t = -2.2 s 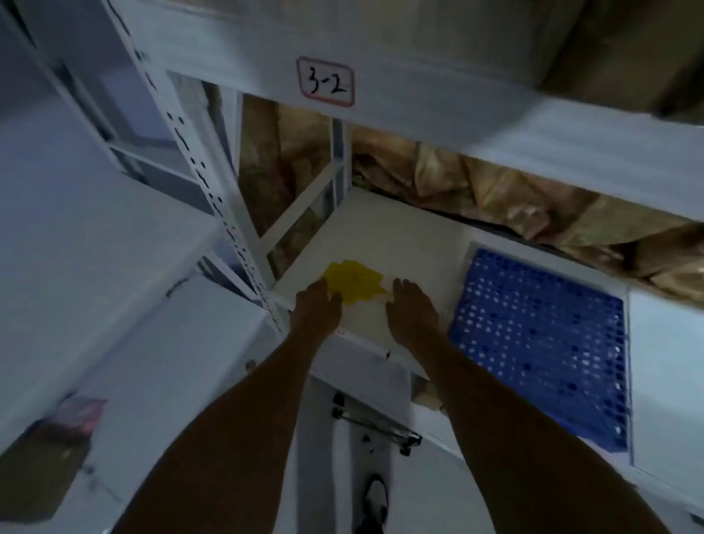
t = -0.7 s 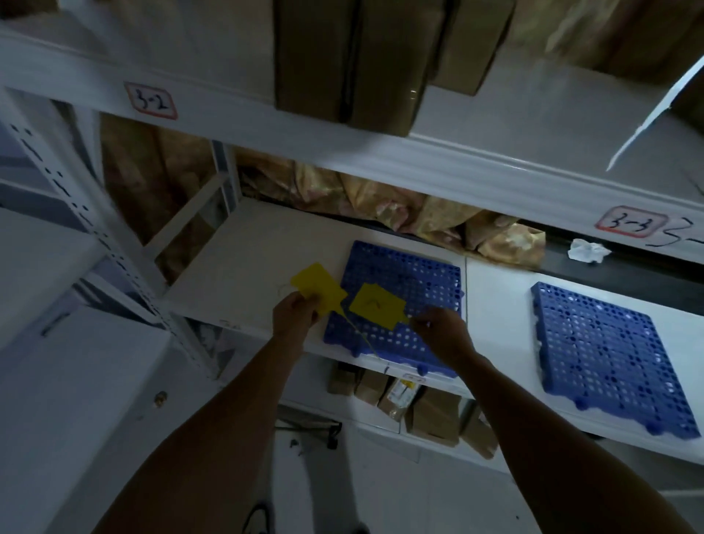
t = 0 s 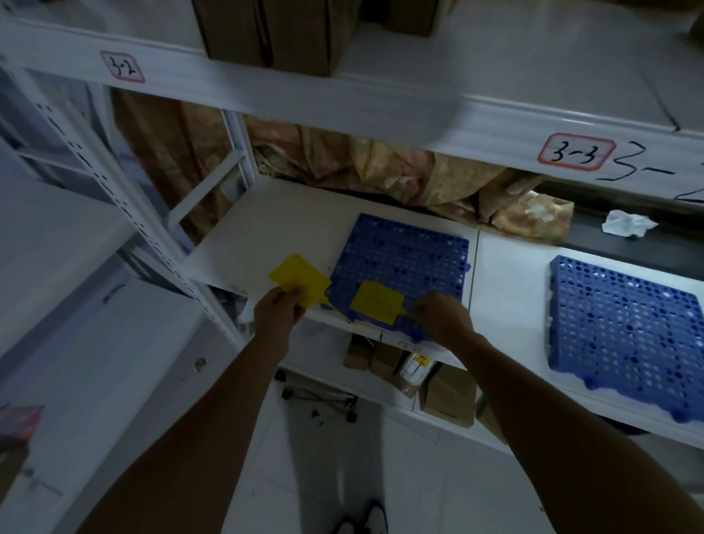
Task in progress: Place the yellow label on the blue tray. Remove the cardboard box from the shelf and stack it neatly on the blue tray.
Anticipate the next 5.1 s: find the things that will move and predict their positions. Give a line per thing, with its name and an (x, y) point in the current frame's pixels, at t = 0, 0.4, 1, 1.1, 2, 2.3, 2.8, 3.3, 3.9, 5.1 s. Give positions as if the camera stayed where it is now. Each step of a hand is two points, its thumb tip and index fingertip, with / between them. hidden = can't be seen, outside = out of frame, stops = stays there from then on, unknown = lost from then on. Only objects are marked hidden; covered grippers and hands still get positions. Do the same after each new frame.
yellow label tag: (299, 279) (369, 272) (612, 354) (622, 364) (592, 358) (603, 360) stops
pair of small cardboard boxes: (275, 33) (275, 33) (275, 33) (275, 33) (275, 33) (275, 33) (275, 33) (275, 33) outside (277, 241)
left hand: (303, 292)/(300, 298) (373, 285)/(370, 276) (588, 370)/(585, 367) (600, 379)/(593, 374) (604, 378)/(582, 359) (597, 370)/(576, 354) (427, 223)/(410, 209) (136, 73)/(176, 93) outside (225, 272)/(233, 247)
right hand: (413, 311)/(418, 319) (417, 317)/(420, 319) (687, 392)/(680, 397) (702, 398)/(694, 403) (671, 378)/(660, 381) (680, 356)/(680, 372) (684, 288)/(669, 296) (437, 112)/(436, 158) outside (279, 264)/(315, 230)

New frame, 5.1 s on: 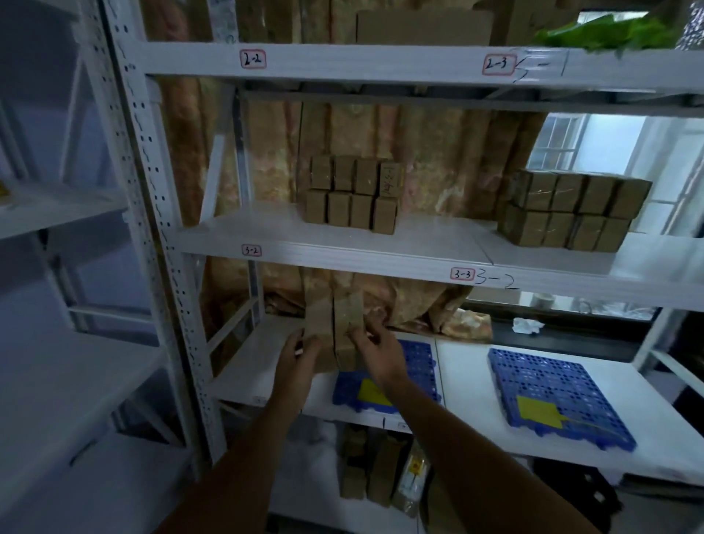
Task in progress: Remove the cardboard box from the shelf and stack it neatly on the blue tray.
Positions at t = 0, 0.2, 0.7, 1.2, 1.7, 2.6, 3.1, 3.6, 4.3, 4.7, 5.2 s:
pair of small cardboard boxes: (333, 328) (347, 348) (364, 342) stops
pair of small cardboard boxes: (377, 177) (377, 177) (377, 177) (377, 177) (377, 177) (377, 177) (377, 177) (385, 175) (374, 227) (365, 344) (403, 353)
left hand: (320, 338)/(316, 329) (332, 351)/(330, 349) (352, 341)/(353, 345) (351, 338)/(350, 341) (346, 328)/(337, 333) (323, 203)/(331, 228) (361, 161)/(359, 156) (371, 162)/(371, 159) (342, 232)/(341, 233) (336, 361)/(335, 359) (390, 357)/(387, 353)
right hand: (351, 328)/(359, 316) (362, 349)/(359, 342) (375, 335)/(373, 338) (375, 337)/(372, 342) (389, 330)/(382, 340) (344, 217)/(331, 232) (399, 169)/(411, 172) (405, 161)/(393, 171) (390, 233)/(392, 238) (373, 356)/(377, 361) (410, 346)/(411, 352)

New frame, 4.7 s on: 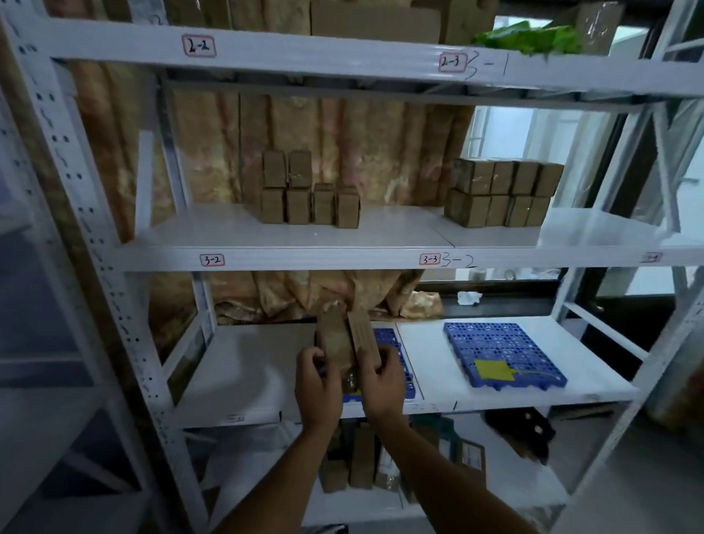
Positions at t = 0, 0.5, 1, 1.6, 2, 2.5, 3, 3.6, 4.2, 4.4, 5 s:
pair of small cardboard boxes: (348, 339) (376, 340) (372, 335) stops
pair of small cardboard boxes: (287, 168) (287, 168) (287, 168) (287, 168) (287, 168) (287, 168) (287, 168) (286, 163) (288, 208) (295, 254) (332, 362)
left hand: (329, 361)/(328, 359) (369, 347)/(365, 344) (366, 340)/(361, 337) (367, 349)/(364, 345) (357, 303)/(351, 299) (306, 244)/(304, 239) (254, 161)/(262, 165) (270, 149)/(275, 157) (255, 187)/(259, 196) (259, 243)/(263, 253) (312, 360)/(310, 367)
right hand: (366, 349)/(368, 353) (386, 334)/(387, 339) (382, 329)/(382, 336) (382, 328)/(376, 335) (371, 305)/(369, 305) (313, 251)/(305, 254) (313, 148)/(324, 151) (306, 141)/(303, 158) (310, 178)/(311, 190) (318, 230)/(318, 239) (341, 354)/(348, 359)

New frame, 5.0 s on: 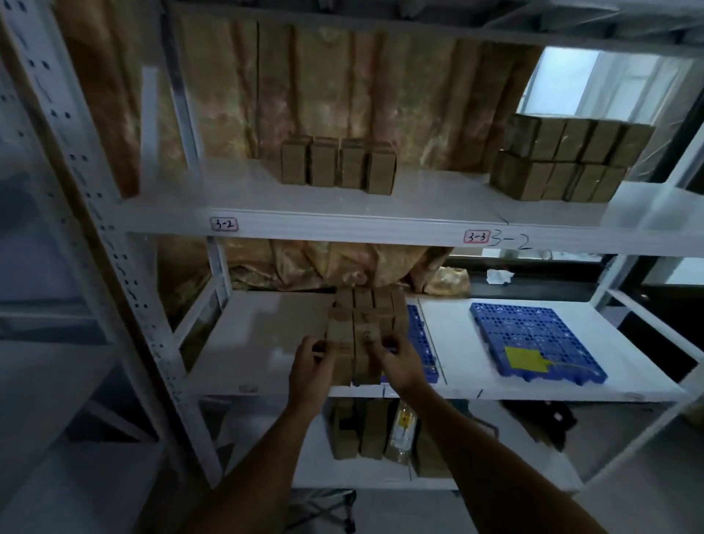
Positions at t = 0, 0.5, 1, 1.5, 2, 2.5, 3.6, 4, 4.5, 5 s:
pair of small cardboard boxes: (354, 345) (355, 298) (357, 297) stops
pair of small cardboard boxes: (367, 166) (367, 166) (367, 166) (367, 166) (367, 166) (367, 166) (381, 168) (391, 194) (432, 283) (454, 346)
left hand: (332, 342)/(330, 349) (341, 282)/(339, 286) (338, 279)/(330, 286) (336, 258)/(337, 267) (341, 189)/(341, 202) (360, 152)/(355, 153) (374, 156)/(374, 154) (377, 188)/(381, 183) (436, 289)/(415, 254) (456, 360)/(429, 331)
right hand: (365, 339)/(373, 343) (369, 279)/(369, 284) (378, 277)/(376, 282) (366, 266)/(364, 282) (369, 188)/(365, 206) (397, 150)/(417, 155) (406, 146)/(401, 161) (421, 175)/(419, 185) (466, 277)/(461, 271) (478, 345)/(481, 342)

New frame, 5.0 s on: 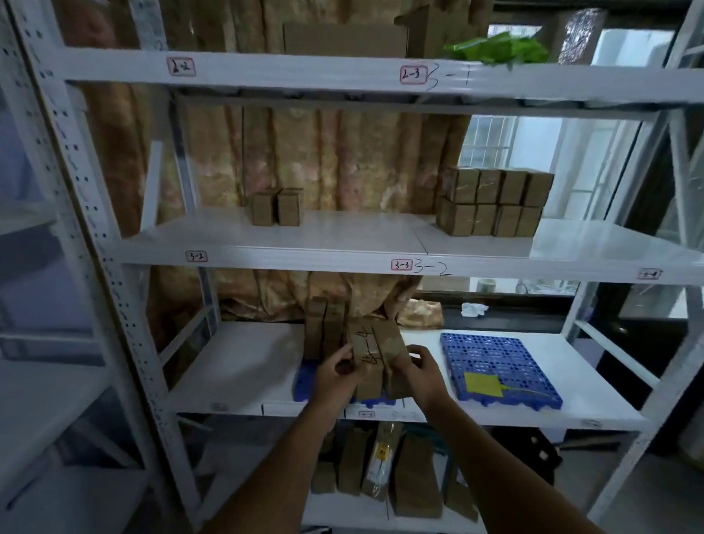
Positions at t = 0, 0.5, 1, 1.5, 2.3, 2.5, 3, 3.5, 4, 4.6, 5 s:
pair of small cardboard boxes: (380, 357) (369, 325) (364, 322) stops
pair of small cardboard boxes: (276, 207) (276, 207) (276, 207) (276, 207) (276, 207) (276, 207) (276, 207) (280, 206) (279, 208) (343, 251) (357, 342)
left hand: (370, 365)/(354, 342) (355, 326)/(351, 318) (355, 319)/(348, 316) (332, 334)/(332, 330) (293, 262)/(292, 263) (277, 243)/(276, 246) (245, 201)/(239, 201) (253, 189)/(253, 195) (258, 192)/(266, 213) (326, 248)/(320, 259) (344, 343)/(335, 348)
right hand: (392, 354)/(398, 352) (374, 329)/(381, 327) (367, 319)/(373, 319) (376, 318)/(370, 326) (356, 267)/(356, 270) unknown

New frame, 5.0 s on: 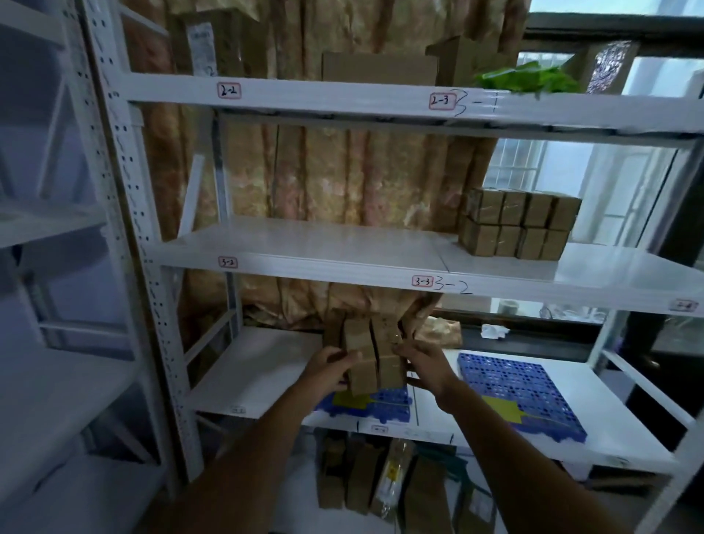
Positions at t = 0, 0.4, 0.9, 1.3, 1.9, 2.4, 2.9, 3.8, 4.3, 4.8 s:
pair of small cardboard boxes: (374, 353) (355, 320) (348, 313) (343, 314) (344, 309) (386, 299) hidden hidden hidden hidden
left hand: (361, 354)/(352, 359) (341, 321)/(341, 323) (336, 299)/(336, 300) (333, 304)/(331, 304) (328, 293)/(323, 293) (364, 288)/(362, 297) (472, 281)/(461, 280) (485, 204)/(486, 208) (484, 200)/(484, 198) (493, 205)/(491, 202)
right hand: (395, 349)/(394, 355) (370, 322)/(368, 330) (360, 301)/(360, 309) (355, 304)/(354, 307) (360, 300)/(360, 305) (423, 302)/(414, 316) (574, 308)/(556, 329) (528, 212)/(521, 210) (521, 199)/(508, 205) (531, 194)/(524, 205)

